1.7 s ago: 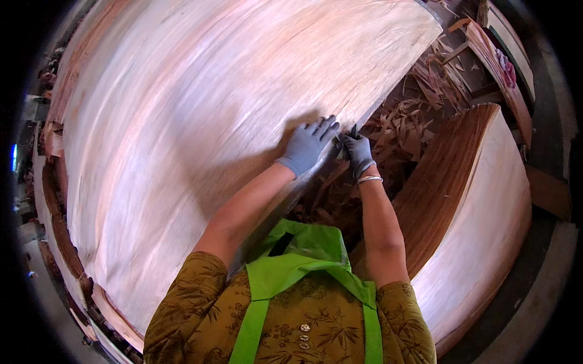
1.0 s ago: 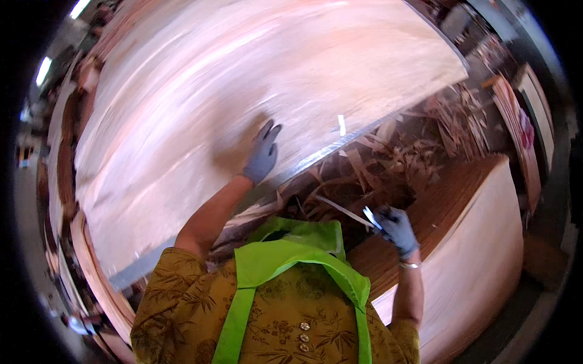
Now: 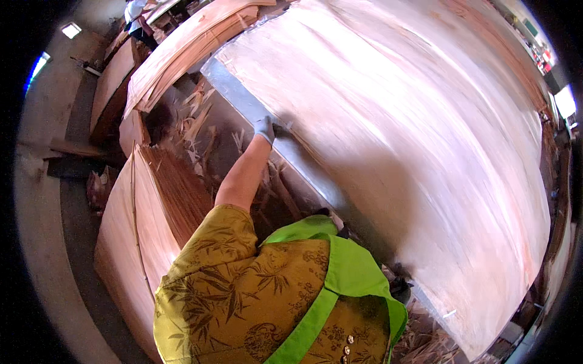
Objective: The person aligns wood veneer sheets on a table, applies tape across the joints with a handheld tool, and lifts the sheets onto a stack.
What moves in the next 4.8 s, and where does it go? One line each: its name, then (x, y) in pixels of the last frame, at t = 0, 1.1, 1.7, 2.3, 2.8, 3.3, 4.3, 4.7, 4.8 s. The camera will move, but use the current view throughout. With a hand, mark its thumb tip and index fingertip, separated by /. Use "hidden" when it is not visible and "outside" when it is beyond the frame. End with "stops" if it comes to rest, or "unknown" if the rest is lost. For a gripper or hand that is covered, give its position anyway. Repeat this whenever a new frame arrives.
large wood veneer sheet: (410, 150) (453, 175) (445, 176) (430, 153) (425, 149) (428, 178) (426, 202) (392, 137) (389, 118)
black handheld tool: (401, 284) (456, 255) (429, 295) (439, 310) (439, 319) (426, 328) (380, 340) (394, 301) (397, 291)
left hand: (268, 115)/(270, 114) (316, 67)/(318, 68) (315, 112)/(323, 124) (331, 89)/(332, 88) (324, 103)/(325, 101) (291, 141)/(294, 138) (248, 157)/(248, 152) (250, 159)/(248, 156) (256, 139)/(253, 140)
right hand: (397, 276)/(402, 269) (466, 244)/(464, 247) (443, 291)/(439, 289) (456, 302)/(447, 306) (451, 313)/(444, 316) (439, 324)/(434, 318) (393, 331)/(391, 325) (394, 304)/(393, 301) (402, 284)/(401, 282)

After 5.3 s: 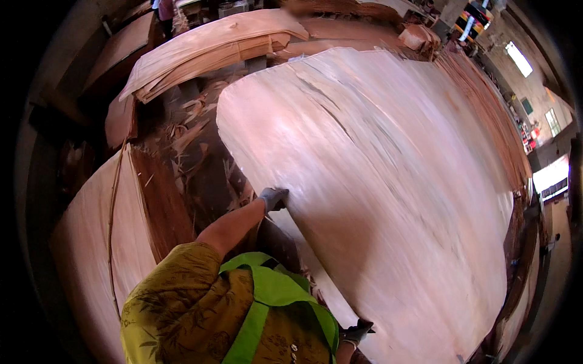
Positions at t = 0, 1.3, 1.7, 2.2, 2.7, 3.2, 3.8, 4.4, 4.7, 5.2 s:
large wood veneer sheet: (378, 191) (370, 182) (375, 163) stops
black handheld tool: (363, 330) (369, 327) (315, 188) (316, 176) hidden hidden (211, 84) (196, 85) (187, 88) (192, 114)
narrow wood veneer strip: (210, 38) (210, 38) (210, 38) (210, 38) (210, 38) (200, 42) (216, 46) (245, 8) (248, 32) (226, 73)
left hand: (289, 189)/(285, 198) (254, 212)/(254, 215) (205, 171)/(207, 173) (173, 141)/(177, 143) (199, 93)/(201, 95) (189, 55)/(185, 54) (185, 45)/(186, 44) (211, 14)/(215, 13) (198, 26)/(202, 28) (211, 52)/(220, 57)
right hand: (374, 324)/(366, 321) (384, 305)/(383, 304) (320, 175)/(317, 177) (324, 161)/(317, 168) (288, 90)/(284, 94) (266, 66)/(262, 68) (220, 80)/(216, 83) (199, 79)/(204, 81) (189, 83)/(202, 86) (198, 114)/(205, 111)

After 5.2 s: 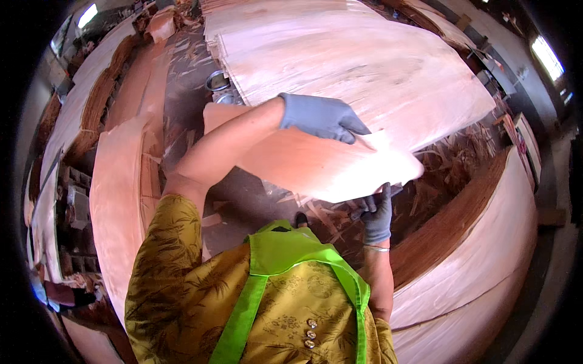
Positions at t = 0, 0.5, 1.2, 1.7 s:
black handheld tool: (373, 202) (406, 165) (415, 96) (417, 47)
narrow wood veneer strip: (314, 159) (334, 134) (351, 117) (336, 40)
left hand: (351, 141)/(365, 129) (303, 165)/(304, 164) (268, 144)/(265, 143) (261, 49)/(255, 44)
right hand: (389, 185)/(376, 182) (403, 154)/(398, 156) (412, 85)/(410, 86) (413, 37)/(411, 42)

